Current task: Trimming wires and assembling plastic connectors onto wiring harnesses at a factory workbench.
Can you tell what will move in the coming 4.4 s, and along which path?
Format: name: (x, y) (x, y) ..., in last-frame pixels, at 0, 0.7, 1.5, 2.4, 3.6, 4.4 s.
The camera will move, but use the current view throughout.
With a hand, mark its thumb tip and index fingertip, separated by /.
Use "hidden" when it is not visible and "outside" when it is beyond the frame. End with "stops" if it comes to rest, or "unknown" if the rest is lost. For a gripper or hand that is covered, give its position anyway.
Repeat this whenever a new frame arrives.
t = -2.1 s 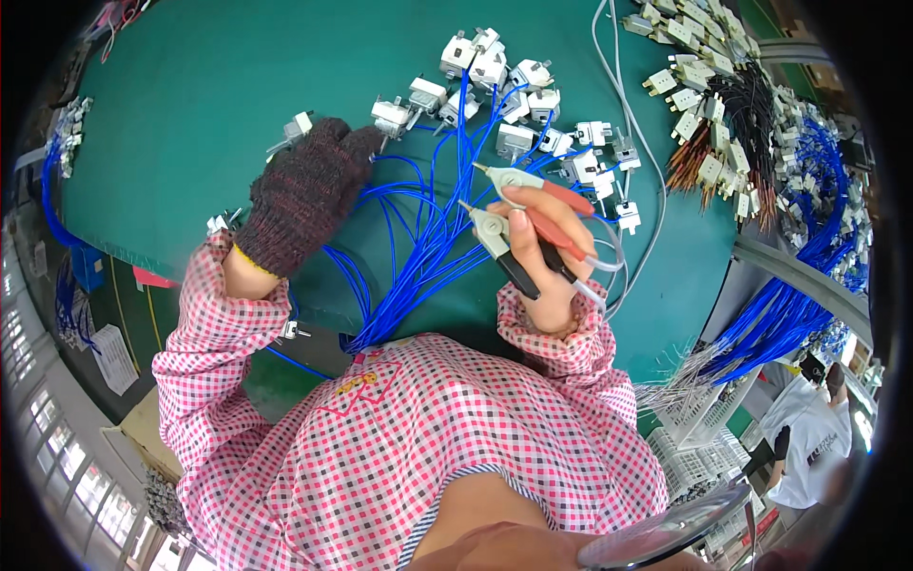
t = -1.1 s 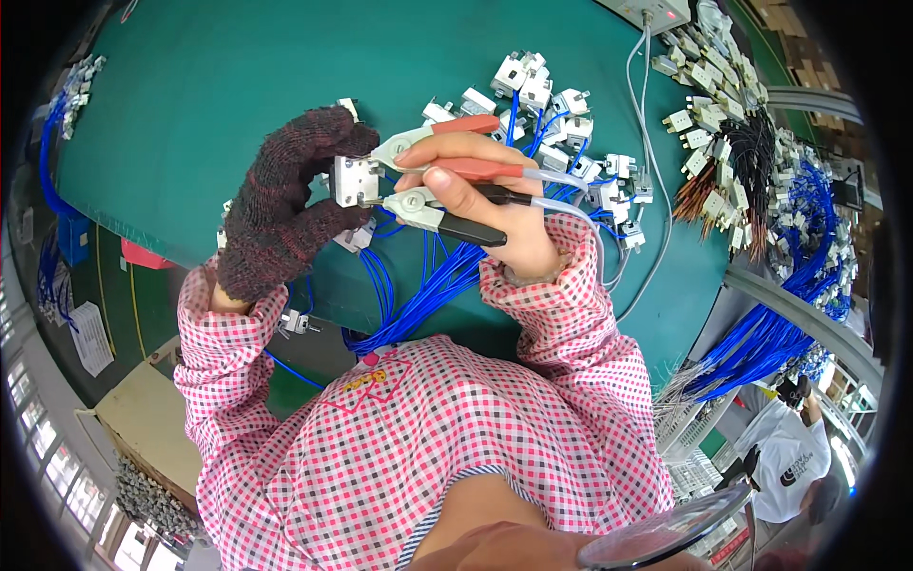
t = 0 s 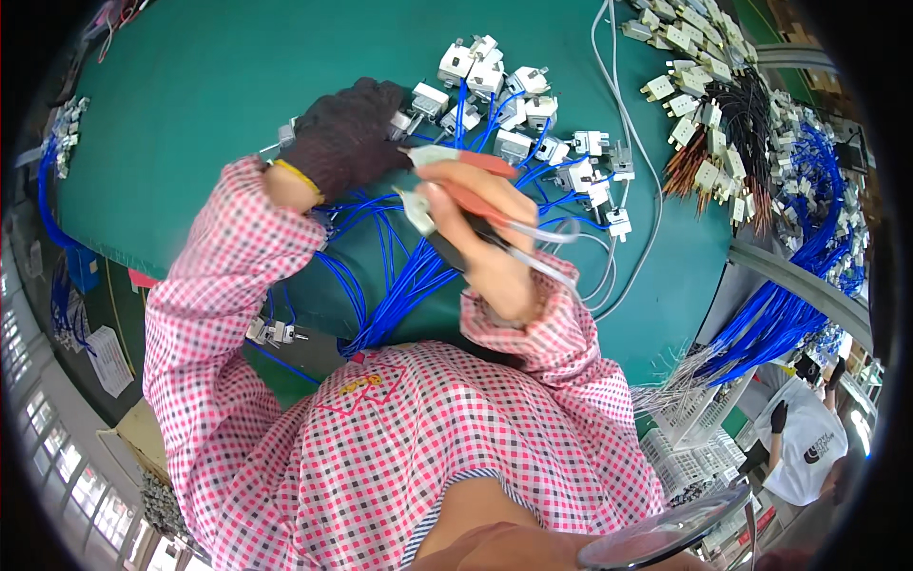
red and black test clips: (445, 193) (366, 245) (339, 239) (481, 167) (437, 238) (560, 186)
white connector with blue wire: (399, 124) (308, 235) (290, 233) hidden hidden hidden
white connector with blue wire: (429, 100) (429, 100) (429, 100) (421, 114) (356, 234) (291, 233)
left hand: (400, 141)/(385, 88) (320, 251)/(316, 189) (303, 241)/(304, 187) (424, 135)/(409, 94) (389, 243)/(373, 128) (270, 258)/(279, 192)
right hand: (432, 195)/(432, 171) (362, 262)/(341, 240) (324, 258)/(306, 239) (465, 158)/(468, 139) (435, 255)/(413, 233) (555, 200)/(523, 168)

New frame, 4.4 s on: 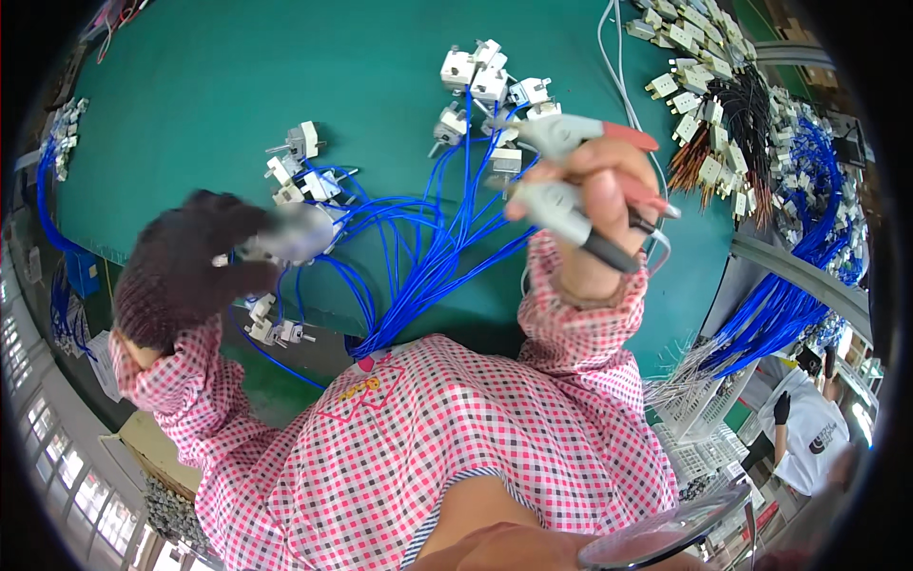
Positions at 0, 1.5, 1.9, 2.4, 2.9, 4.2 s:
red and black test clips: (578, 178) (382, 235) (451, 249) (489, 259) (408, 311) (504, 298)
white connector with blue wire: (451, 126) (319, 222) hidden hidden hidden hidden
white connector with blue wire: (458, 69) (458, 69) (458, 69) (355, 207) (320, 285) hidden
white connector with blue wire: (489, 83) (489, 83) (489, 83) (489, 83) (489, 83) (340, 201)
left hand: (279, 259)/(286, 191) (334, 242)/(330, 180) (399, 77)/(405, 30) (364, 234)/(381, 154) (335, 306)/(336, 230) (358, 247)/(369, 143)
right hand: (574, 192)/(542, 161) (373, 263)/(359, 246) (445, 265)/(436, 246) (495, 299)/(469, 250) (395, 336)/(370, 325) (514, 352)/(483, 293)

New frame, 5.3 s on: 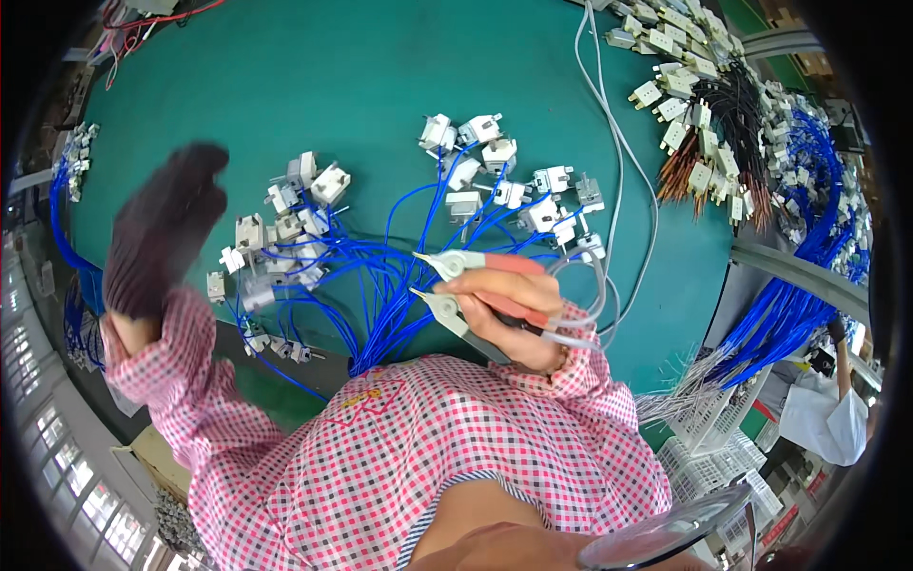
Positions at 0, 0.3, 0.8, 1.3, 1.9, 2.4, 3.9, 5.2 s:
red and black test clips: (474, 290) (533, 259) (460, 315) (423, 326) (382, 303) (565, 209) (403, 293) (474, 333)
white connector with blue wire: (438, 134) (448, 133) (340, 276) (322, 318) (298, 300) hidden hidden hidden
white connector with blue wire: (462, 171) (462, 171) (462, 171) (462, 171) (462, 171) (439, 167) (311, 284) hidden
white connector with blue wire: (481, 130) (481, 130) (481, 130) (481, 130) (481, 130) (481, 130) (481, 130) (374, 244)
left hand: (230, 189)/(234, 158) (427, 148)/(451, 104) (379, 295)/(375, 216) (361, 308)/(372, 239) (349, 296)/(350, 231) (436, 184)/(445, 133) (352, 287)/(356, 219) (352, 271)/(378, 203)
right hand: (468, 299)/(455, 284) (531, 264)/(522, 250) (462, 352)/(444, 311) (424, 351)/(399, 312) (375, 314)/(345, 306) (585, 197)/(572, 177) (397, 319)/(379, 307) (468, 368)/(445, 307)

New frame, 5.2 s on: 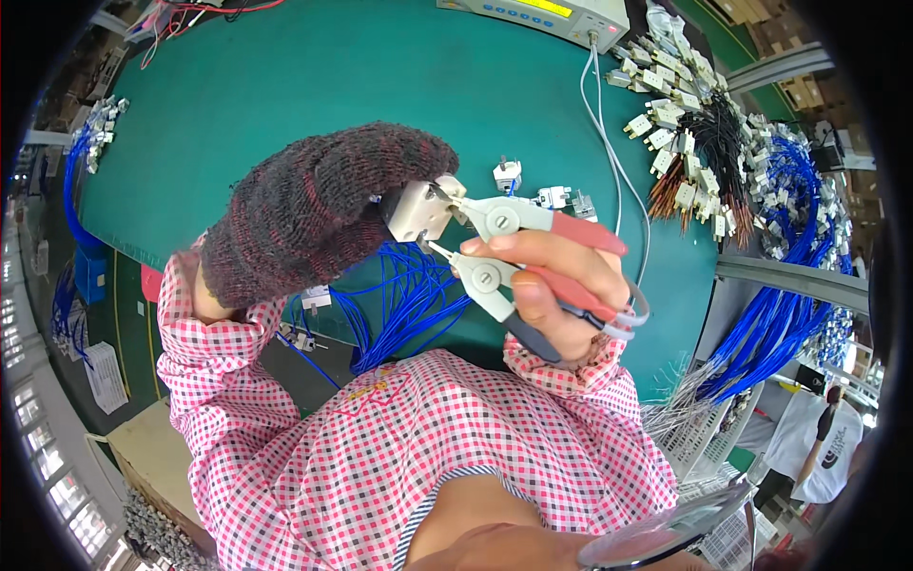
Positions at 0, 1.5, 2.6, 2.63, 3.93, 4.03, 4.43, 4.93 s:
red and black test clips: (521, 257) (610, 245) (480, 293) (473, 287) (627, 256) (594, 257) (555, 297) (562, 284)
white connector with blue wire: (508, 174) (498, 177) (406, 264) (402, 261) hidden hidden hidden hidden
white connector with blue wire: (553, 197) (553, 197) (553, 197) (553, 197) (515, 164) (494, 190) (442, 234) (453, 230)
left hand: (406, 223)/(441, 161) (491, 227)/(523, 161) (399, 293)/(434, 214) (396, 289)/(428, 209) (520, 205)/(551, 143) (503, 228)/(539, 151) (450, 267)/(510, 181) (457, 267)/(507, 172)
right hand: (516, 287)/(496, 238) (625, 254)/(601, 225) (463, 315)/(446, 284) (457, 310)/(439, 278) (638, 259)/(618, 230) (599, 271)/(578, 235) (557, 350)/(534, 267) (544, 316)/(535, 258)

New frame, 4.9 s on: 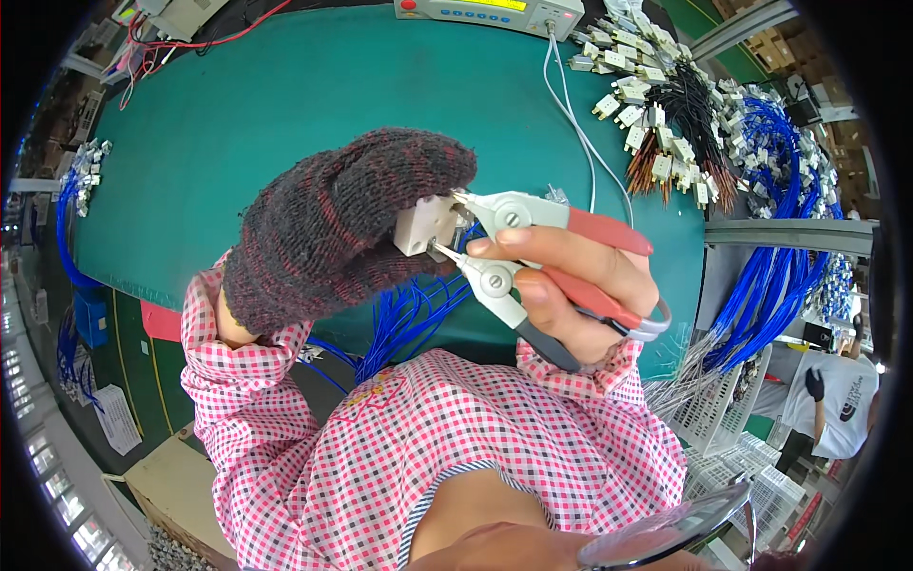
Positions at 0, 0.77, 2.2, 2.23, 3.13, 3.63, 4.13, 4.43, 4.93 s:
red and black test clips: (528, 257) (473, 213) (467, 250) (463, 252) (653, 251) (651, 252) (495, 231) (483, 240) (567, 254)
white connector with blue wire: (425, 226) (392, 200) hidden hidden hidden hidden hidden hidden hidden
grey and white connector with blue wire: (556, 199) (556, 199) (556, 199) (556, 199) (556, 199) (550, 175) (394, 226) (392, 229) (316, 193)
left hand: (431, 258)/(463, 161) (405, 236)/(426, 155) (400, 257)/(410, 186) (399, 258)/(408, 188) (447, 209)/(431, 187) (543, 196)/(557, 158) (404, 284)/(408, 182) (410, 282)/(415, 184) (347, 222)/(319, 145)
right hand: (515, 291)/(497, 236) (465, 240)/(453, 208) (463, 262)/(445, 234) (458, 266)/(442, 237) (679, 250)/(663, 226) (673, 247)/(656, 225) (512, 239)/(465, 210) (479, 256)/(457, 227) (625, 265)/(592, 245)

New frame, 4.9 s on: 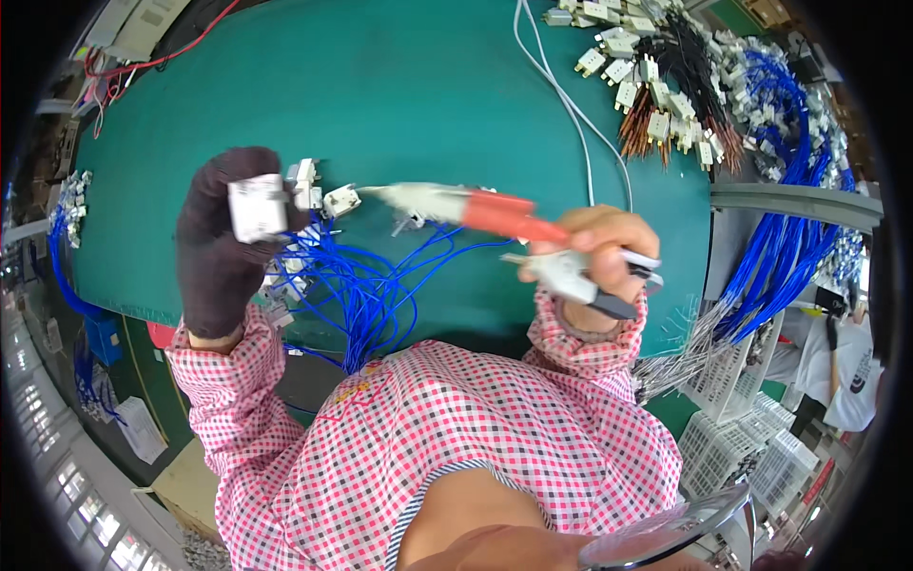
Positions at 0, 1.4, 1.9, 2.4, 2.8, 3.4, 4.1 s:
red and black test clips: (535, 250) (584, 281) (523, 216) (587, 231) (501, 226) (481, 235) (445, 189)
white connector with blue wire: (414, 211) (414, 211) (414, 211) (426, 238) hidden hidden hidden
left hand: (291, 235)/(258, 155) (477, 172)/(489, 119) (255, 210)/(232, 176) (447, 255)/(420, 210) (465, 251)/(453, 206) (472, 224)/(476, 205) (312, 361)/(299, 351)
right hand: (608, 261)/(568, 236) (591, 279)/(583, 267) (522, 201)/(522, 198) (591, 210)/(591, 204) (501, 232)/(509, 210) (482, 261)/(495, 218) (436, 164)/(439, 164)

